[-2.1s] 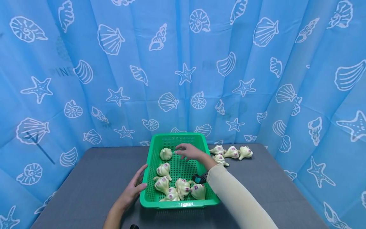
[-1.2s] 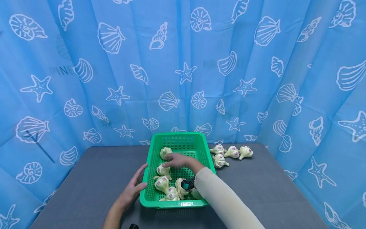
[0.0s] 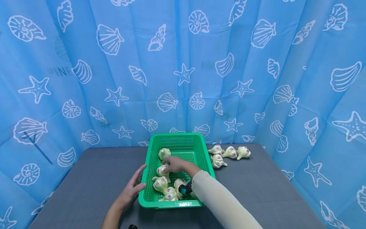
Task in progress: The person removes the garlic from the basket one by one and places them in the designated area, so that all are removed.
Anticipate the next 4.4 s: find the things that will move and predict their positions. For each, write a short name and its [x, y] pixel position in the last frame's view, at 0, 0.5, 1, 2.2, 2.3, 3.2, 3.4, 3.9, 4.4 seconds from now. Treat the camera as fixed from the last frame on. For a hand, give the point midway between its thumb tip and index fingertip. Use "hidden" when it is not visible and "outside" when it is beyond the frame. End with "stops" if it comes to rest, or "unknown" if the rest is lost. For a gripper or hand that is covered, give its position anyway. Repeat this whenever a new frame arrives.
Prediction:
white garlic bulb: [162, 170] [167, 167] [172, 159] [189, 139] [190, 139] [207, 134] [210, 135] [220, 139] [227, 147]
right hand: [165, 168] [169, 165] [174, 157] [191, 138] [193, 137] [209, 133] [213, 134] [224, 138] [230, 146]

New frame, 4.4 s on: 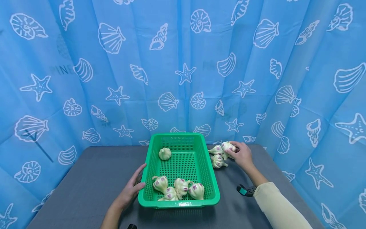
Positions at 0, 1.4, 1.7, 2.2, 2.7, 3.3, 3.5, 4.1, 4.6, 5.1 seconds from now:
white garlic bulb: [228, 148] [232, 163] [233, 164] stops
right hand: [231, 147] [236, 161] [238, 162] [240, 162] [243, 164] [243, 166] [244, 166] [247, 165] [239, 156] [227, 151]

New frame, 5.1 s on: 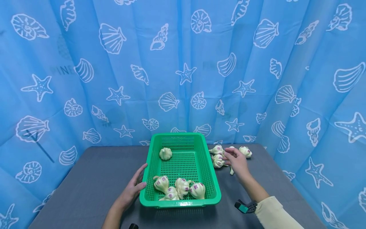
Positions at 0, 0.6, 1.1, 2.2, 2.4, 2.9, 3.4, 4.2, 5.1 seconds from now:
white garlic bulb: [165, 153] [165, 153] [165, 153] [165, 153] [165, 153] [165, 153] [166, 153] [172, 158] [172, 161]
right hand: [228, 150] [209, 144] [193, 143] [172, 143] [168, 145] [166, 152] [166, 156] [173, 156] [173, 161]

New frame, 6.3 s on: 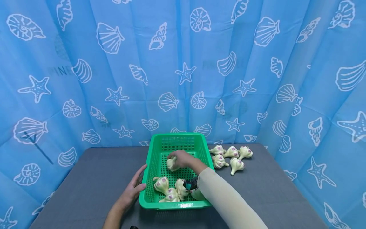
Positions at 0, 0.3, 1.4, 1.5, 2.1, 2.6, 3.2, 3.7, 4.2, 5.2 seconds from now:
white garlic bulb: [173, 164] [174, 164] [190, 156] [193, 155] [212, 154] [227, 154] [240, 153] [247, 154] [251, 157] [255, 165]
right hand: [172, 164] [174, 163] [191, 154] [195, 153] [215, 152] [230, 152] [244, 151] [251, 153] [256, 155] [260, 162]

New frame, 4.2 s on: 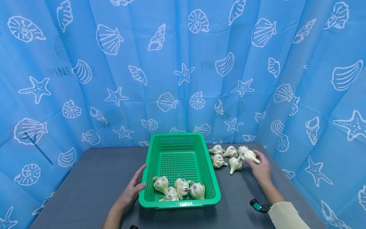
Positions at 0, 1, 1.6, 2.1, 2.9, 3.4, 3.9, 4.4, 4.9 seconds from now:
white garlic bulb: [249, 156] [253, 164] [252, 164] [253, 164] [250, 162] stops
right hand: [254, 154] [258, 161] [259, 163] [261, 164] [261, 168] [262, 169] [259, 164] [246, 156] [232, 155]

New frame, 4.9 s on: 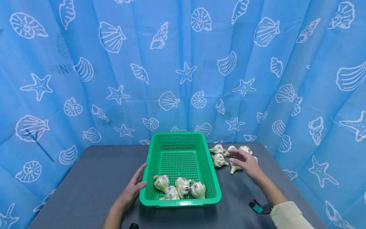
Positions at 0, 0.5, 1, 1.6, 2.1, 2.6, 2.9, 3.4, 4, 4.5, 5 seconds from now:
white garlic bulb: [182, 185] [182, 185] [182, 185] [182, 185] [182, 185] [182, 185] [182, 185] [182, 185] [181, 186] [183, 184] [181, 175]
right hand: [233, 155] [221, 155] [210, 154] [195, 156] [185, 161] [182, 169] [180, 172] [181, 180] [180, 186] [182, 183] [181, 172]

